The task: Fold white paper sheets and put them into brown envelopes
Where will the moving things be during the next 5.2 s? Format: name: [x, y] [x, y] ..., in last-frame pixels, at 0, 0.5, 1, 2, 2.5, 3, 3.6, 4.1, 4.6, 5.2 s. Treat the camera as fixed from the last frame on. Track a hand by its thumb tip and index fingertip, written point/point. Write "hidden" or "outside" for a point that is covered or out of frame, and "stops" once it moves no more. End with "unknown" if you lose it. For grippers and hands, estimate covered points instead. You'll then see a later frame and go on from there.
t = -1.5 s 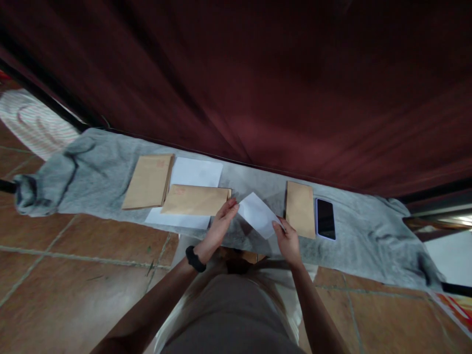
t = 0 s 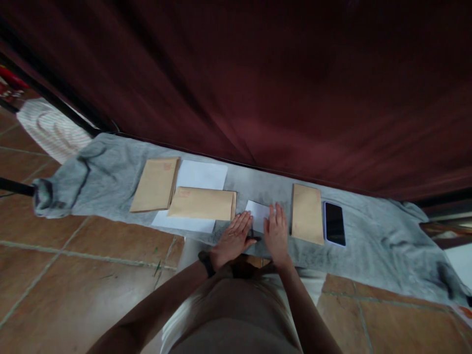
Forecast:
folded white paper: [262, 217] [260, 218] [261, 219] [259, 212] [260, 217] [265, 223] [272, 221] [274, 218] [276, 216] [274, 222]
brown envelope: [203, 204] [203, 204] [202, 204] [210, 206] [212, 206] [226, 211] [238, 215] [241, 215] [246, 212] [253, 208]
left hand: [255, 241]/[253, 220] [237, 231]/[240, 202] [218, 224]/[225, 191] [226, 224]/[230, 190] [228, 223]/[234, 193] [238, 231]/[250, 204] [252, 232]/[268, 214] [249, 237]/[264, 210] [242, 230]/[242, 230] [255, 224]/[247, 225]
right hand: [267, 220]/[270, 205] [265, 225]/[271, 211] [272, 226]/[281, 218] [274, 219]/[271, 217] [273, 222]/[270, 227] [271, 223]/[268, 231] [267, 228]/[260, 228] [266, 225]/[261, 230] [268, 223]/[263, 228] [269, 225]/[262, 226]

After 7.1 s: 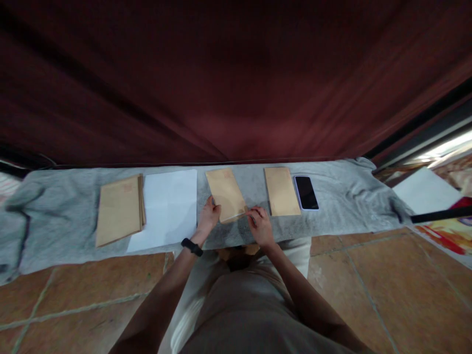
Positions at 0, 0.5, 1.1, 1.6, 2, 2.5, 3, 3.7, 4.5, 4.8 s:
left hand: [220, 207]/[219, 199] [233, 223]/[234, 215] [229, 218]/[233, 212] [235, 228]/[238, 218] [232, 231]/[236, 217] [234, 230]/[237, 216] [227, 233]/[228, 219] [224, 217]/[219, 206] [228, 217]/[226, 207] [220, 219]/[222, 209]
right hand: [250, 217]/[245, 215] [245, 218]/[241, 216] [244, 213]/[241, 213] [243, 214]/[240, 210] [234, 226]/[230, 214] [240, 224]/[236, 212] [243, 223]/[240, 212] [236, 224]/[232, 212] [238, 221]/[234, 223] [237, 231]/[232, 219]

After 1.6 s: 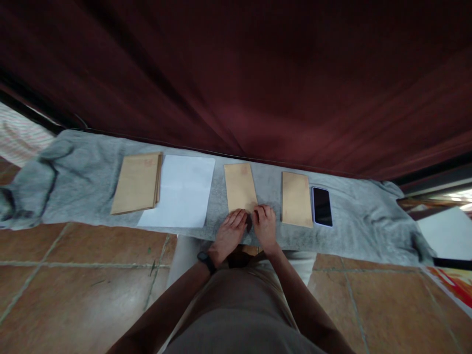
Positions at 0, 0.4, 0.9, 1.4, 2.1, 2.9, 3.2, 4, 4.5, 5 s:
brown envelope: [240, 190] [241, 190] [240, 188] [240, 188] [241, 188] [250, 193] stops
left hand: [244, 226]/[249, 216] [240, 228]/[246, 214] [243, 227]/[247, 214] [235, 228]/[238, 215] [235, 212]/[232, 200] [239, 214]/[238, 203] [230, 213]/[233, 204] [249, 234]/[248, 219] [242, 231]/[247, 216] [241, 230]/[244, 216]
right hand: [255, 213]/[251, 209] [244, 223]/[242, 210] [249, 223]/[248, 210] [253, 223]/[252, 211] [246, 222]/[244, 209] [249, 220]/[244, 221] [246, 229]/[243, 216] [255, 232]/[252, 217] stops

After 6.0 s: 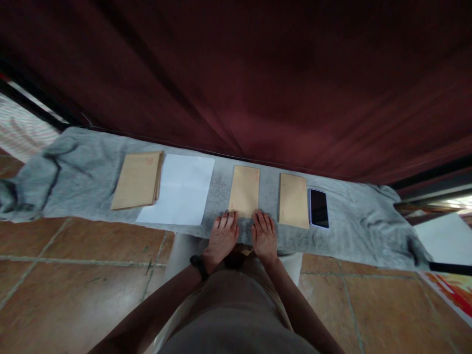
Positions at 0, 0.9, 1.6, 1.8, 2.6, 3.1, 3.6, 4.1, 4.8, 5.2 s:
left hand: [237, 227]/[239, 215] [244, 230]/[244, 215] [242, 230]/[247, 217] [246, 228]/[252, 216] [239, 229]/[245, 216] [243, 230]/[247, 216] [243, 232]/[247, 217] [242, 232]/[245, 216] [233, 211]/[232, 200] [234, 207]/[230, 197]
right hand: [254, 227]/[253, 215] [252, 231]/[253, 217] [250, 231]/[248, 218] [253, 231]/[251, 217] [244, 227]/[245, 215] [245, 229]/[246, 215] [249, 231]/[250, 217] [249, 230]/[248, 217] [255, 214]/[256, 208] [252, 213]/[251, 205]

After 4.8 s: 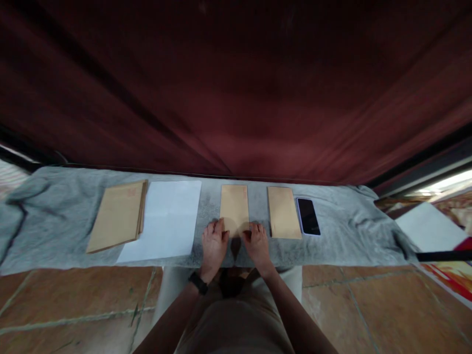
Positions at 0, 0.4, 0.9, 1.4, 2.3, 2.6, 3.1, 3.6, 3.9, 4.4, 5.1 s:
left hand: [225, 233]/[223, 221] [225, 229]/[220, 218] [232, 232]/[230, 229] [227, 234]/[225, 228] [230, 238]/[232, 229] [238, 252]/[241, 240] [240, 251]/[243, 239] [234, 252]/[238, 239] [233, 251]/[237, 239] [224, 242]/[227, 233] [249, 219]/[246, 203]
right hand: [248, 233]/[248, 226] [244, 231]/[242, 223] [244, 232]/[242, 234] [244, 233]/[243, 235] [241, 253]/[238, 238] [246, 252]/[244, 238] [248, 252]/[245, 238] [242, 251]/[241, 238] [248, 250]/[246, 236] stops

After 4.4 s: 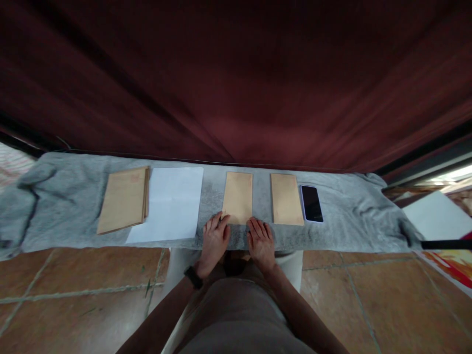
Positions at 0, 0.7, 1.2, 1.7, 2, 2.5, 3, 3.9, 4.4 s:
brown envelope: [237, 198] [237, 197] [238, 198] [238, 197] [238, 196] [238, 198] [238, 197] [243, 201] [241, 187]
left hand: [227, 227]/[229, 218] [251, 205]/[248, 190] [246, 194]/[241, 181] [251, 220]/[253, 207] [241, 238]/[244, 222] [228, 222]/[228, 211] [228, 217]/[227, 213] [240, 226]/[236, 221] [235, 206]/[238, 206]
right hand: [249, 235]/[248, 222] [250, 234]/[247, 221] [250, 233]/[247, 222] [250, 234]/[247, 222] [251, 234]/[248, 221] [245, 237]/[243, 223] [249, 236]/[245, 224] [256, 219]/[253, 225] [250, 217]/[245, 205]

